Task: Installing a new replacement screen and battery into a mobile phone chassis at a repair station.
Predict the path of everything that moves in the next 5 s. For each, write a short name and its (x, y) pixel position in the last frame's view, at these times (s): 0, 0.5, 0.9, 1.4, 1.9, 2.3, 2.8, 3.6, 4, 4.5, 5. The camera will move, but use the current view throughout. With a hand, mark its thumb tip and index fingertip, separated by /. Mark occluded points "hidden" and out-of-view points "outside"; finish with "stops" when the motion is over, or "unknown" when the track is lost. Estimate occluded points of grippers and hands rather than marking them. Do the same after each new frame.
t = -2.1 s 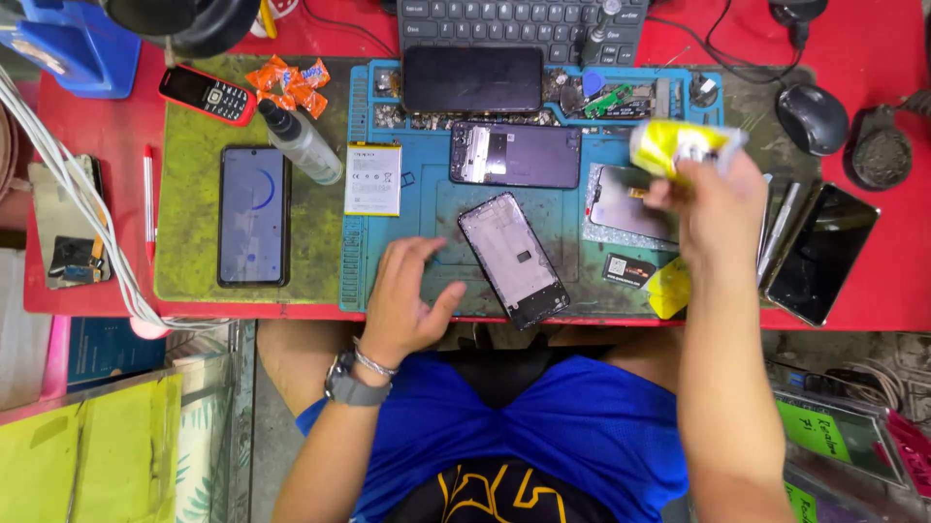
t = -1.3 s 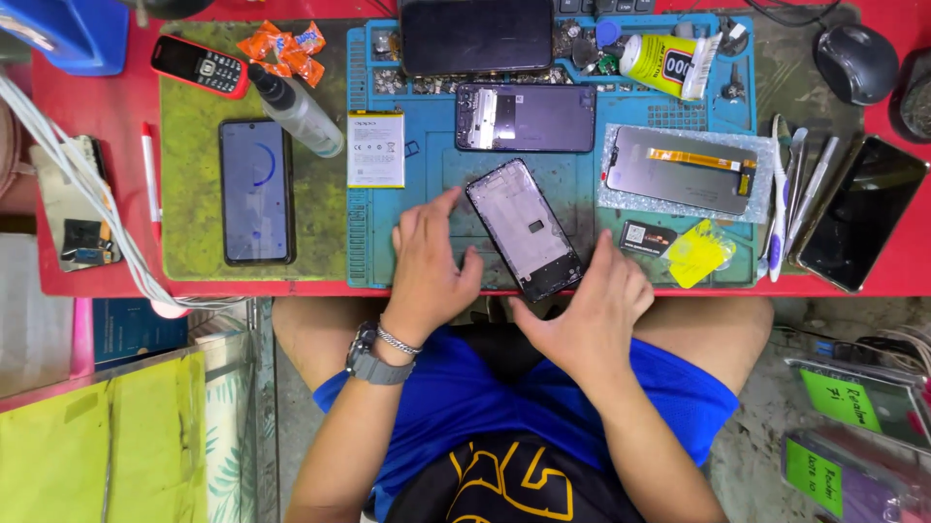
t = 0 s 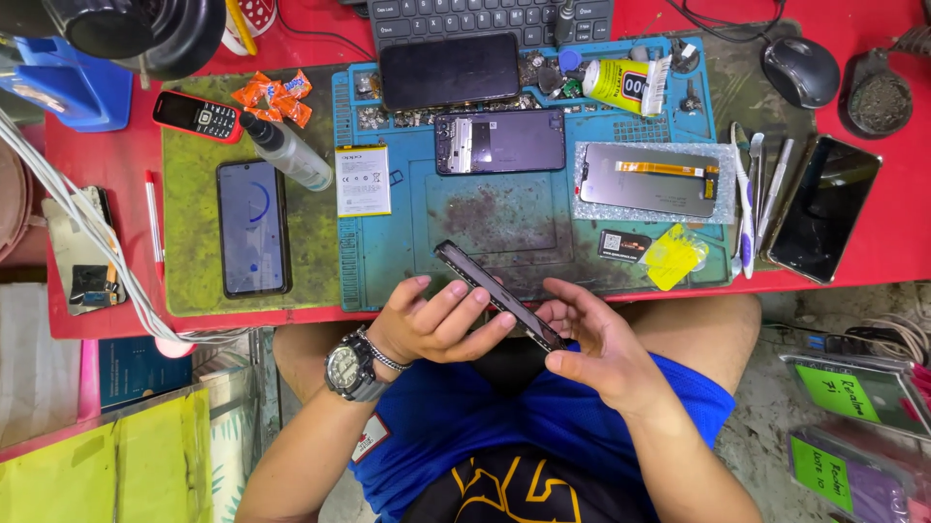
black phone chassis: (500, 296) (437, 251) (423, 241) (428, 240) (424, 249) (428, 272) (469, 296) (476, 285) (483, 288) (465, 255) (441, 225)
replacement screen with orange flex cable: (649, 180) (649, 180) (641, 176) (655, 178) (718, 194) (616, 265) (619, 268) (590, 288) (600, 255) (541, 229) (478, 196)
left hand: (492, 319)/(514, 319) (475, 295)/(423, 224) (420, 276)/(437, 224) (421, 273)/(444, 221) (391, 272)/(450, 222) (400, 299)/(447, 243) (463, 331)/(474, 271) (485, 341)/(477, 261) (495, 345)/(489, 276) (477, 310)/(469, 243) (453, 246)/(453, 221)
right hand: (544, 371)/(547, 283) (661, 213)/(673, 162) (651, 219)/(660, 149) (676, 172)/(663, 167) (743, 215)/(713, 174) (662, 277)/(598, 274) (651, 319)/(603, 262) (580, 364)/(579, 277) (568, 343)/(571, 247) (533, 318)/(529, 246) (477, 258)/(488, 206)

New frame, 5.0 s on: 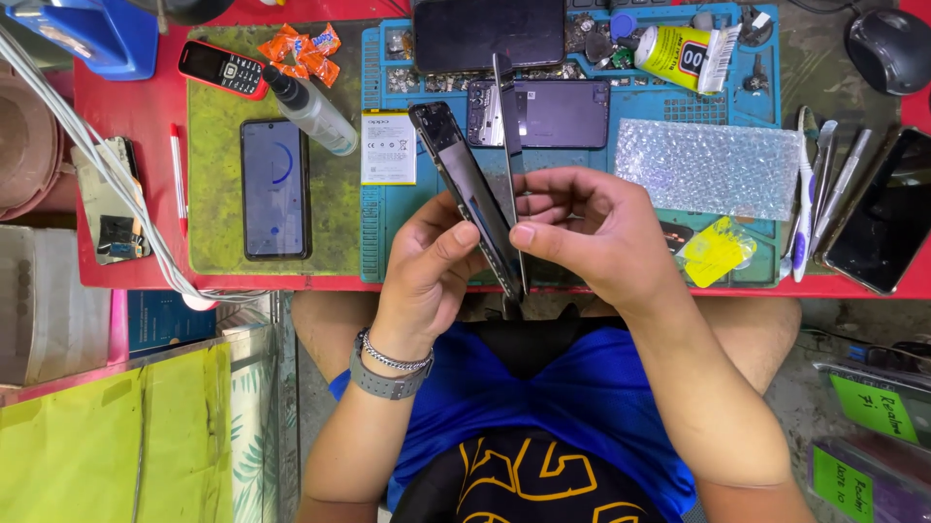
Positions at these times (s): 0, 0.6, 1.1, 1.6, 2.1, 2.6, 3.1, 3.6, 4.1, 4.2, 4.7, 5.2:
replacement screen with orange flex cable: (511, 171) (512, 173) (507, 175) (502, 175) (502, 175) (500, 176) (499, 177) (497, 177) stops
right hand: (504, 240)/(520, 184) (512, 233)/(526, 184) (506, 234)/(520, 186) (498, 239)/(514, 189) (493, 240)/(510, 188) (491, 243)/(508, 191) (492, 242)/(507, 193) (490, 241)/(504, 193) (487, 240)/(502, 195) (488, 240)/(503, 195) (489, 242)/(505, 196) (502, 240)/(516, 198)

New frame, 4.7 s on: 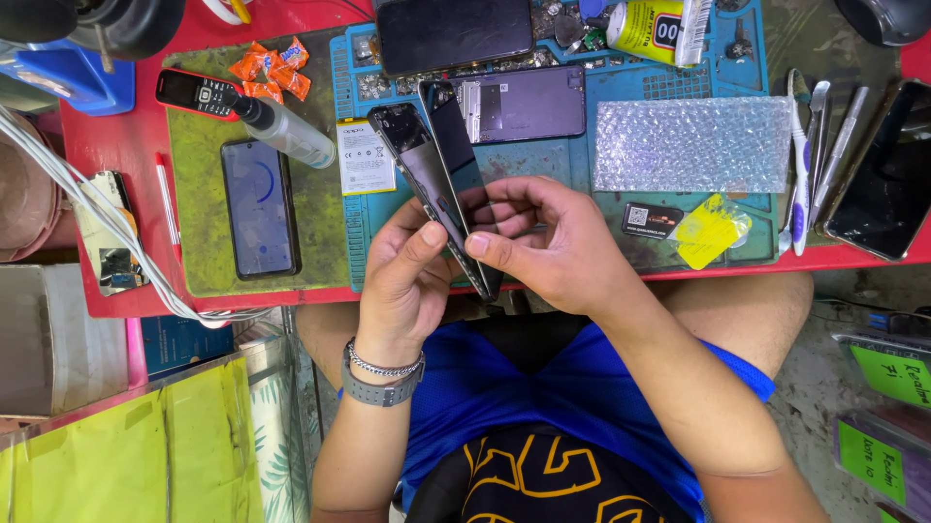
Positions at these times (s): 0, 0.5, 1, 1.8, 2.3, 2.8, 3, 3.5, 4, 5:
black phone chassis: (432, 199) (436, 199) (438, 198) (437, 196) (442, 200) (442, 201) (442, 204) (415, 220) (420, 227) (459, 240)
replacement screen with orange flex cable: (460, 183) (461, 185) (462, 185) (460, 184) (454, 192) (449, 197) (446, 198) (415, 219) (420, 225) (461, 240)
left hand: (441, 223)/(454, 196) (450, 227)/(457, 195) (454, 222)/(460, 188) (452, 220)/(458, 187) (459, 222)/(461, 188) (457, 224)/(460, 191) (457, 228)/(461, 194) (366, 243)/(452, 188) (373, 247)/(445, 191) (426, 270)/(446, 202)
right hand: (457, 248)/(476, 198) (473, 244)/(489, 198) (472, 240)/(486, 195) (472, 240)/(484, 193) (474, 246)/(487, 196) (468, 248)/(473, 187) (465, 252)/(469, 191) (543, 225)/(558, 159) (484, 328)/(502, 283) (504, 318)/(499, 318)

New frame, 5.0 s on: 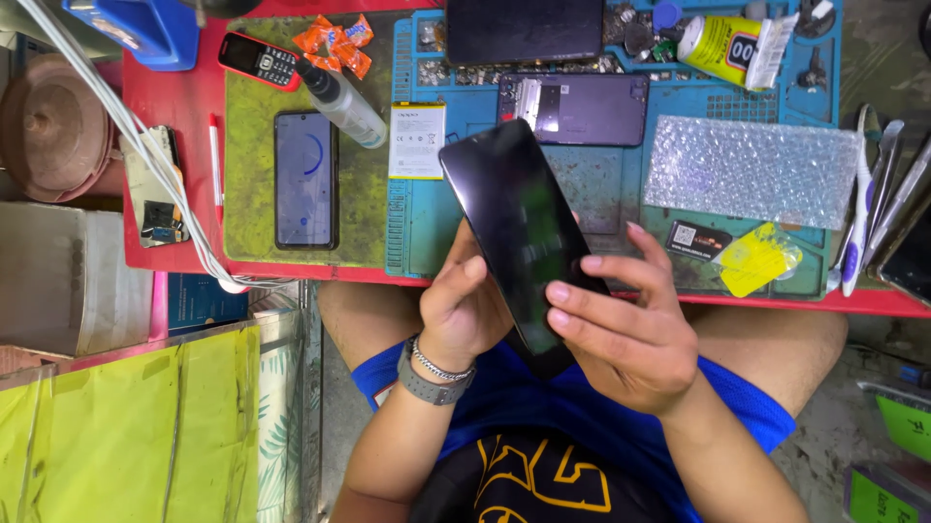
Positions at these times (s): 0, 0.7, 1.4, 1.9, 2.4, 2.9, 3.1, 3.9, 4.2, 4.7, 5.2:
black phone chassis: (519, 237) (555, 293) (559, 325) (591, 299) (568, 312) (571, 295) (569, 298) (570, 301) (558, 294) (560, 284) (546, 286)
replacement screen with orange flex cable: (521, 237) (555, 298) (557, 341) (586, 314) (567, 328) (570, 301) (569, 305) (569, 308) (558, 313) (557, 292) (544, 290)
left hand: (480, 262)/(507, 197) (534, 274)/(539, 274) (549, 340)/(558, 296) (517, 299)/(516, 275) (517, 320)/(519, 297) (510, 292)/(515, 274) (510, 292)/(521, 276) (505, 301)/(513, 282) (511, 308)/(509, 287) (517, 292)/(507, 237) (515, 270)/(507, 241)
right hand: (556, 321)/(553, 319) (588, 358)/(579, 306) (600, 349)/(595, 336) (640, 337)/(655, 317) (625, 343)/(630, 321) (609, 315)/(640, 273) (611, 312)/(633, 275) (618, 317)/(641, 280) (609, 311)/(624, 295) (623, 307)/(634, 298) (584, 325)/(588, 304)

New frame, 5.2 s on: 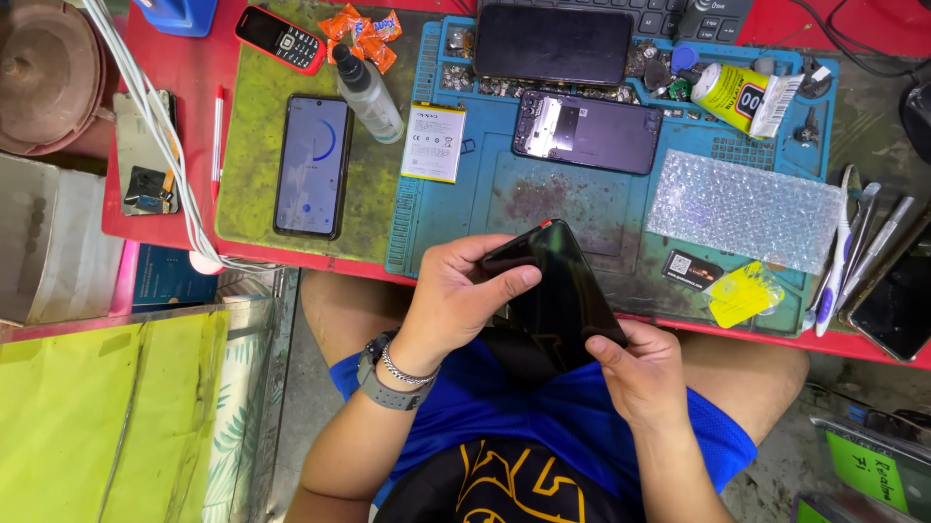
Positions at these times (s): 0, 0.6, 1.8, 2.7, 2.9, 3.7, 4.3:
left hand: (535, 275)/(528, 246) (535, 283)/(528, 254) (539, 268)/(537, 252) (562, 286)/(558, 274) (565, 287)/(561, 272) (569, 294)/(567, 273) (572, 299)/(570, 280)
right hand: (585, 336)/(590, 317) (585, 343)/(593, 321) (532, 390)/(548, 350) (583, 322)/(591, 313) (581, 323)/(586, 317) (577, 306)/(589, 304) (574, 305)/(584, 306)

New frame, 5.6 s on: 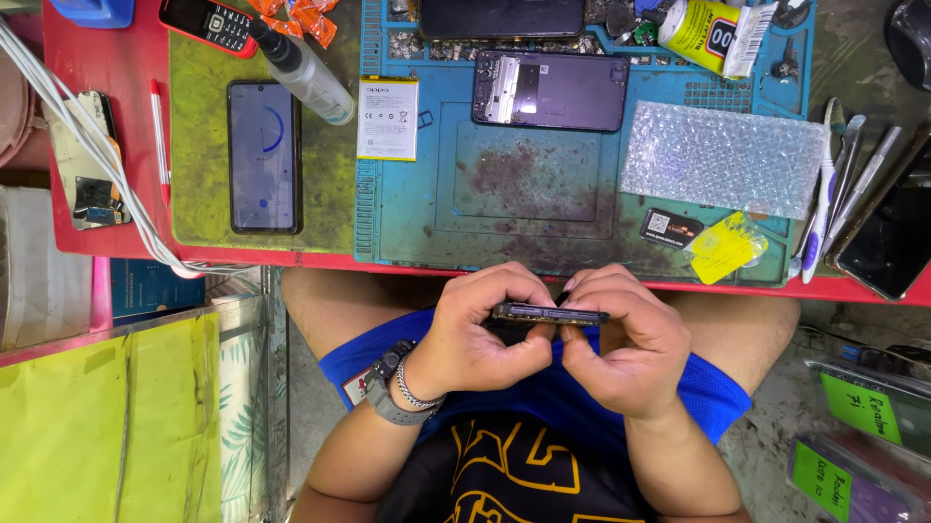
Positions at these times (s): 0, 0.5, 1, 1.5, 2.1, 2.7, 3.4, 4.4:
black phone chassis: (548, 315) (539, 316) (530, 302) (535, 306) (538, 312) (540, 313) (533, 307) (544, 288)
left hand: (556, 317)/(550, 314) (545, 302)/(546, 287) (535, 275)/(533, 261) (540, 283)/(538, 259) (546, 293)/(536, 271) (549, 288)/(542, 267) (539, 284)/(532, 262) (537, 286)/(526, 268)
right hand: (553, 318)/(571, 312) (560, 303)/(567, 296) (539, 316)/(549, 290) (533, 311)/(547, 293) (536, 313)/(550, 297) (543, 286)/(553, 298) (554, 286)/(573, 312) (554, 285)/(556, 284)

